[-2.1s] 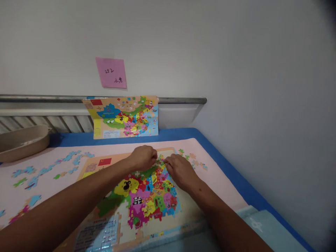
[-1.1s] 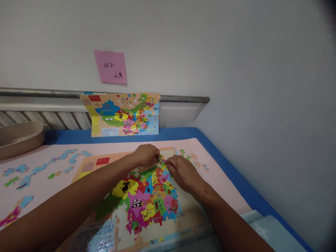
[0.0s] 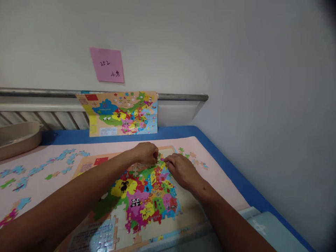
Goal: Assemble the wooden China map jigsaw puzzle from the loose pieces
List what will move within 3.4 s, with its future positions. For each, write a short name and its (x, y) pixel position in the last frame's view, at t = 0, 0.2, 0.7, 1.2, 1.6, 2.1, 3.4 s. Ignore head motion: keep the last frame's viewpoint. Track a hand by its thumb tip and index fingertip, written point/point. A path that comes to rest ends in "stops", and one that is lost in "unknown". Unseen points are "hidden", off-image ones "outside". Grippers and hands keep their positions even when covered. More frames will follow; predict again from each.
left hand: (154, 161)/(156, 160) (152, 160)/(155, 159) (150, 156)/(153, 156) (151, 159)/(153, 158) (151, 159)/(153, 157) (154, 159)/(157, 160) (157, 164)/(156, 167)

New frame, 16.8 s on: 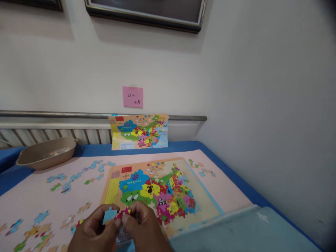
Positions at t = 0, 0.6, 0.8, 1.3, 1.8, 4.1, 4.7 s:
magenta and light blue puzzle pieces: (118, 215) (119, 215) (116, 217) (121, 211) (124, 209) (126, 208) (123, 213)
right hand: (121, 217)/(126, 220) (125, 215)/(124, 219) (126, 215)/(125, 219) (125, 209)/(126, 216) (127, 210)/(128, 216) stops

